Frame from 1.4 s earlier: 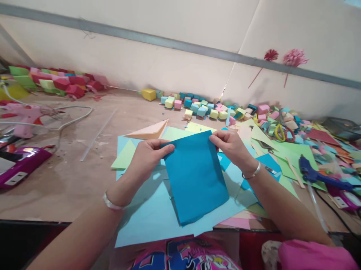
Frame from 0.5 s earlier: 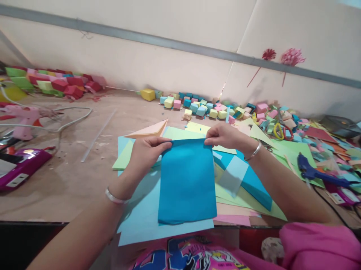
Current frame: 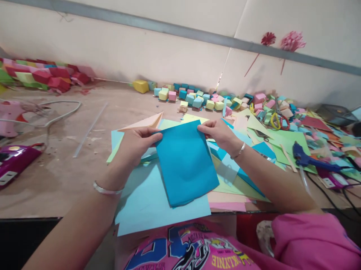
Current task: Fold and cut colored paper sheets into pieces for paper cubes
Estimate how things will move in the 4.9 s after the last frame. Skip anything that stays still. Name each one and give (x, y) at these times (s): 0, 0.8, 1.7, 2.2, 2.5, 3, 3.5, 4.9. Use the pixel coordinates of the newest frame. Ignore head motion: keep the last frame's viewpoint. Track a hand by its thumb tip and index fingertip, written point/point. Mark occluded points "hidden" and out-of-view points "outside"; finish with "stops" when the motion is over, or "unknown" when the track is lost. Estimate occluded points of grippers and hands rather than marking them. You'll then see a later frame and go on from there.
teal blue paper sheet: (187, 163) (169, 145) (207, 152) (198, 156) (198, 165) (196, 165) (195, 164) (198, 147)
left hand: (164, 136)/(162, 131) (171, 102)/(165, 105) (178, 125)/(178, 123) (168, 141)/(172, 140) (167, 143)/(171, 143) (165, 140)/(169, 141) (164, 141)/(170, 142) (171, 130)/(173, 130)
right hand: (196, 128)/(205, 135) (209, 156)/(213, 165) (218, 137)/(218, 140) (211, 147)/(211, 146) (214, 152)/(206, 153) (213, 154)/(204, 153) (211, 158)/(198, 155) (218, 143)/(219, 143)

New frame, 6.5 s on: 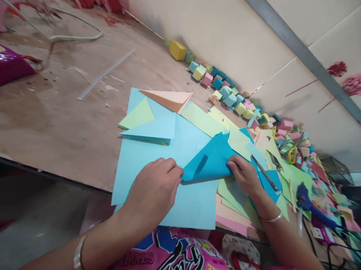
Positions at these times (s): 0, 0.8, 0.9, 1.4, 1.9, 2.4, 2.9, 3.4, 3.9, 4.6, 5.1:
teal blue paper sheet: (212, 160) (251, 158) (254, 154) (272, 158) (274, 164) (271, 166) (273, 170) (276, 169) (277, 161) (261, 170) (264, 181)
left hand: (177, 178)/(180, 178) (235, 150)/(227, 140) (241, 140)/(231, 137) (294, 123)/(265, 118) (319, 114)/(274, 117) (301, 115)/(266, 122) (305, 114)/(265, 127) (294, 121)/(262, 128) (299, 101)/(259, 108) (271, 90)/(237, 98) (269, 130)/(249, 132)
right hand: (229, 163)/(230, 168) (283, 155)/(275, 149) (291, 149)/(277, 144) (334, 136)/(308, 141) (333, 139)/(307, 139) (331, 141)/(311, 144) (342, 141)/(308, 141) (340, 145)/(307, 151) (325, 147)/(289, 141) (280, 150)/(262, 147) (323, 139)/(292, 134)

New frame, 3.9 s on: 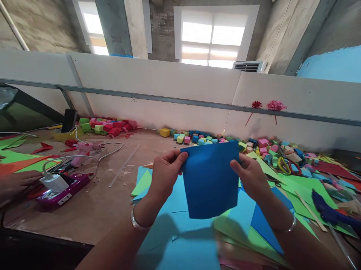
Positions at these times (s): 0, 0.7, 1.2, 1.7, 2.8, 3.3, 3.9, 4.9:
teal blue paper sheet: (211, 178) (212, 188) (217, 195) (214, 193) (212, 202) (212, 208) (211, 205) (209, 179)
left hand: (192, 154)/(188, 159) (185, 153)/(182, 157) (198, 165)/(195, 169) (195, 163)/(195, 165) (189, 161)/(187, 167) (197, 166)/(195, 158) (208, 173)/(208, 173) (187, 159)/(182, 159)
right hand: (228, 162)/(225, 164) (218, 171)/(219, 173) (231, 157)/(228, 158) (230, 159)/(231, 162) (233, 157)/(231, 160) (230, 159)/(229, 162) (217, 173)/(216, 164) (233, 157)/(233, 164)

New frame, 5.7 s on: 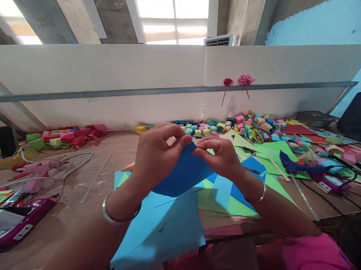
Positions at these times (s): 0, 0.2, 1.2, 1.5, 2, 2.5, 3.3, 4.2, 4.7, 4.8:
teal blue paper sheet: (183, 171) (181, 172) (128, 147) (185, 173) (187, 184) (182, 185) (166, 195) (175, 205) (173, 152) (171, 154)
left hand: (190, 138)/(187, 145) (184, 134)/(179, 142) (94, 96)/(83, 95) (197, 159)/(193, 157) (133, 203)/(133, 195) (149, 215)/(150, 194) (149, 180)/(153, 179) (163, 173)/(160, 177) (144, 173)/(159, 176) (142, 174)/(160, 176)
right hand: (192, 151)/(193, 155) (191, 152)/(191, 156) (197, 144)/(196, 145) (191, 156)/(183, 151) (197, 208)/(188, 207) (204, 192)/(192, 197) (203, 173)/(200, 159) (201, 181)/(209, 180) (203, 157)/(210, 157) (201, 157)/(206, 157)

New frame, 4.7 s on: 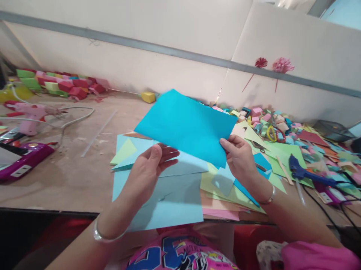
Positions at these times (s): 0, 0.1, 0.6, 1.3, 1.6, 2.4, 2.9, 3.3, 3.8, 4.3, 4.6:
teal blue paper sheet: (187, 127) (187, 128) (174, 132) (169, 138) (166, 136) (188, 144) (185, 152) (183, 158) (180, 167) (179, 167) (176, 167)
left hand: (156, 141)/(168, 149) (155, 142)/(171, 149) (173, 145)/(169, 138) (189, 158)/(186, 160) (190, 159)/(188, 161) (182, 146)/(183, 147) (175, 148)/(177, 139) (158, 181)/(159, 184) (155, 184)/(158, 189) (156, 181)/(154, 193) (154, 183)/(152, 196)
right hand: (221, 140)/(227, 143) (218, 140)/(222, 142) (230, 146)/(224, 135) (194, 159)/(187, 151) (190, 161)/(184, 152) (207, 143)/(203, 138) (196, 158)/(200, 160) (199, 168)/(203, 170) (187, 163)/(197, 168) (190, 163)/(193, 169) (189, 163)/(190, 167)

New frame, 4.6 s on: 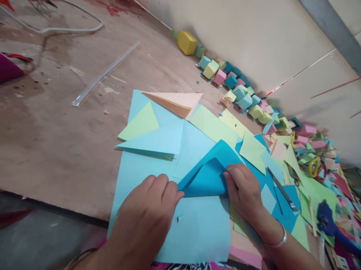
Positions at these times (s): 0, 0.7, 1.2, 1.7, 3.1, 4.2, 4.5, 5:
left hand: (179, 191)/(171, 206) (175, 189)/(169, 204) (169, 193)/(169, 207) (169, 189)/(167, 207) (161, 193)/(168, 203) (162, 213)/(173, 191) (195, 223)/(174, 239) (213, 243)/(206, 195)
right hand: (226, 174)/(224, 180) (223, 172)/(226, 182) (222, 172)/(225, 182) (221, 172)/(225, 181) (221, 171)/(226, 179) (229, 174)/(216, 160) stops

